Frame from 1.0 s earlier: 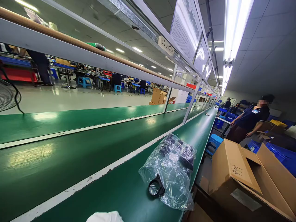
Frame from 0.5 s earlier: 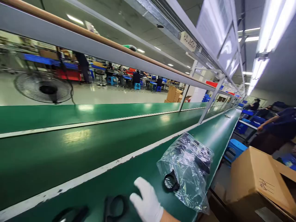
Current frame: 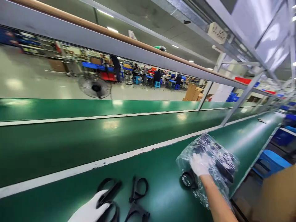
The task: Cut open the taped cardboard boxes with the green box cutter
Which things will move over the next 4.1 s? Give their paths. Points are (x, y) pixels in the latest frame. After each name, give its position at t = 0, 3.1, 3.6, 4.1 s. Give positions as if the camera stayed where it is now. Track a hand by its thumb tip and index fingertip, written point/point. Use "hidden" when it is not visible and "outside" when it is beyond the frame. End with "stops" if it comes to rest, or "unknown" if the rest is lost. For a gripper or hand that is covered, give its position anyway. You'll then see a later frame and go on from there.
clear plastic bag of black parts: (208, 166) (214, 169) (220, 175) (229, 182)
bunch of black plastic ring clamps: hidden hidden (200, 176) (166, 209)
right hand: (193, 158)/(193, 156) (236, 168)/(232, 174) unknown

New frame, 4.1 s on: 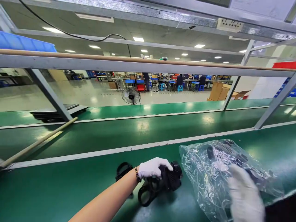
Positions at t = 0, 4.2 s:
clear plastic bag of black parts: (224, 176) (267, 157)
right hand: (206, 178)/(213, 162) (283, 163)/(270, 156)

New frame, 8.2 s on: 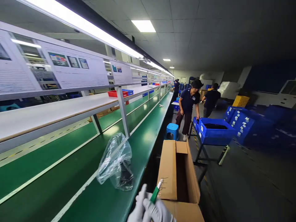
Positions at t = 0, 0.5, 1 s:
green box cutter: (155, 193) (229, 198) (212, 185)
right hand: (145, 206)/(140, 194) (222, 195)/(221, 189) (212, 186)/(209, 188)

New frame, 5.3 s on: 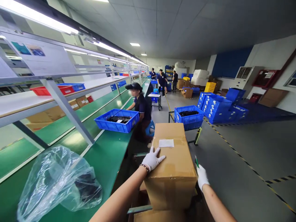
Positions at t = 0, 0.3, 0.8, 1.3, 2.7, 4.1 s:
green box cutter: (197, 163) (210, 172) (202, 180) (189, 173) (157, 172) hidden
left hand: (164, 157)/(159, 149) (166, 155)/(161, 148) (166, 156)/(161, 149) (157, 166)/(160, 160) (152, 168)/(157, 164) (170, 199)/(173, 191)
right hand: (193, 164)/(193, 167) (206, 177)/(208, 168) (205, 189)/(201, 177) (191, 175)/(190, 179) (166, 171)/(165, 172) unknown

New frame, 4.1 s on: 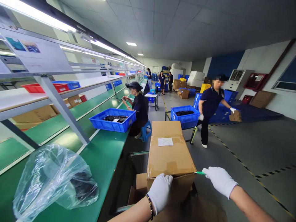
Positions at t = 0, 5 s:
brown cardboard box: (169, 160) (135, 177)

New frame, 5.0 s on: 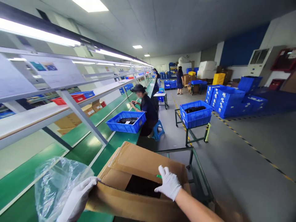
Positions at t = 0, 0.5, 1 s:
brown cardboard box: (141, 182) (144, 182) (165, 149)
green box cutter: (160, 177) (169, 154) (185, 158)
right hand: (156, 192)/(160, 166) (170, 151)/(170, 153) (188, 152)/(180, 147)

